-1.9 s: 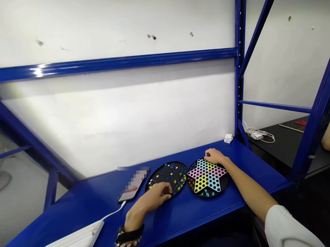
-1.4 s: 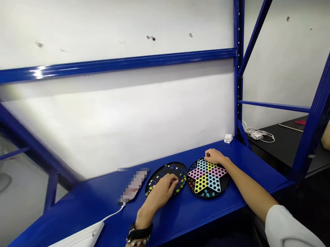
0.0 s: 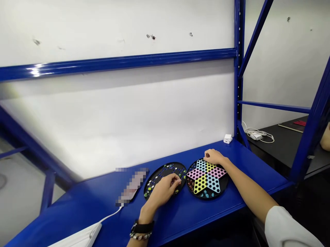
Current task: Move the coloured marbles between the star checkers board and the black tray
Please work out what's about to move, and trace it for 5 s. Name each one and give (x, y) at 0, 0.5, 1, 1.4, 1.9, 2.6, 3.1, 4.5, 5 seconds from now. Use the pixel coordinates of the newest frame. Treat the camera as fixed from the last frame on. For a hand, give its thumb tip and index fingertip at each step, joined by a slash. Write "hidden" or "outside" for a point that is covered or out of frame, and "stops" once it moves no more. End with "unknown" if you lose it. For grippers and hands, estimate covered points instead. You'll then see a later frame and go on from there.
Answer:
left hand: (178, 179)/(178, 182) (171, 165)/(171, 164) (199, 176)/(201, 176) (211, 196)/(214, 193) (208, 213)/(211, 188) (179, 192)/(178, 192) (162, 172)/(163, 178) (152, 186)/(148, 191) (149, 183)/(145, 195)

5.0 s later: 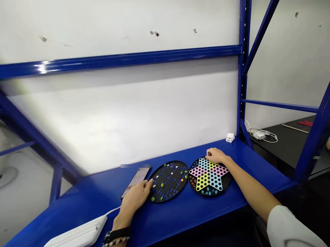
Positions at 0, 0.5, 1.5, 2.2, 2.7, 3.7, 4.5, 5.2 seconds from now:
left hand: (152, 179)/(148, 191) (164, 182)/(164, 183) (170, 166)/(171, 174) (186, 175)/(184, 176) (186, 178)/(184, 180) (223, 183)/(217, 180) (226, 185)/(224, 184) (223, 189)/(224, 185)

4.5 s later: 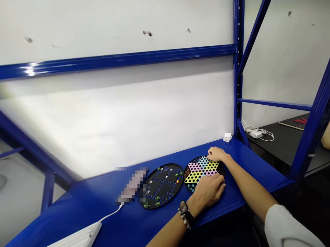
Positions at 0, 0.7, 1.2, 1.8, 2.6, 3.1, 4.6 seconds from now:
star checkers board: (204, 175) (205, 174) (203, 172) (201, 169) stops
left hand: (224, 185)/(222, 185) (221, 190)/(222, 186) (208, 190)/(212, 186) (164, 194)/(160, 198) (152, 167)/(150, 170) (156, 170)/(154, 172) (183, 176)/(181, 180)

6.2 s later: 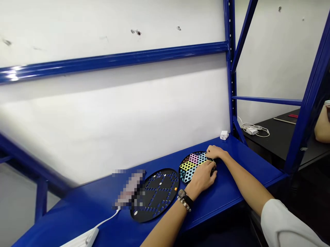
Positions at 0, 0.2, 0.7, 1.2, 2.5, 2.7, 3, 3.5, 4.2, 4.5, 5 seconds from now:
round black tray with printed back: (155, 195) (155, 195) (155, 195) (155, 195) (155, 195) (155, 195) (152, 187) (199, 167) (197, 168) (189, 173) (188, 174)
left hand: (215, 172)/(216, 169) (203, 178)/(206, 170) (170, 196)/(175, 189) (181, 181)/(182, 183) (190, 193)/(187, 184) (173, 204)/(170, 206) (149, 191)/(144, 199) (183, 154)/(181, 162) (185, 164)/(183, 158) (182, 167)/(184, 160) (184, 168)/(186, 160)
right hand: (208, 156)/(210, 157) (208, 156)/(211, 157) (208, 156)/(211, 156) (208, 156)/(211, 157) (208, 156)/(210, 157) (208, 156)/(211, 157) (207, 151)/(209, 153) (207, 141)/(211, 147) (198, 155)/(201, 152) (186, 168)/(188, 157) (186, 169)/(186, 159)

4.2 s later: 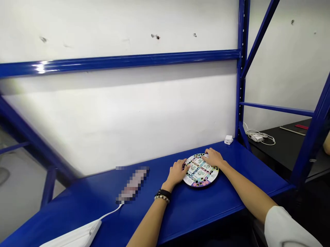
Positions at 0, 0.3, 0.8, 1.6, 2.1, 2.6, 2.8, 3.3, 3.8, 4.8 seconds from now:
round black tray with printed back: (200, 170) (192, 175) (192, 176) (191, 176) (191, 176) (190, 172) (192, 169) (213, 134) (219, 152) (219, 152)
left hand: (188, 166)/(187, 160) (185, 168)/(187, 161) (187, 170)/(189, 162) (182, 167)/(179, 163) (180, 166)/(176, 164) (170, 156)/(172, 159) (169, 157)/(174, 159) (182, 168)/(183, 164) (183, 168)/(184, 165) (178, 167)/(177, 164)
right hand: (202, 157)/(205, 155) (190, 169)/(191, 159) (189, 171)/(189, 161) (191, 169)/(193, 159) (193, 165)/(196, 155) (194, 158)/(196, 153) (200, 147)/(202, 149) (212, 137)/(214, 139) (209, 156)/(210, 156) (198, 163)/(201, 163)

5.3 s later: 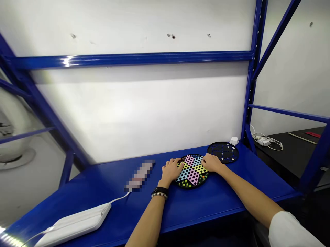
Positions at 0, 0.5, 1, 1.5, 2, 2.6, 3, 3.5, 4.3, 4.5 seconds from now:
right hand: (203, 160)/(205, 164) (204, 161)/(206, 166) (212, 148)/(213, 155) (207, 154)/(207, 155) (208, 158)/(205, 158) (205, 156)/(207, 160) (202, 156)/(207, 160) (214, 145)/(215, 152) (203, 162)/(202, 163) (204, 161)/(201, 163)

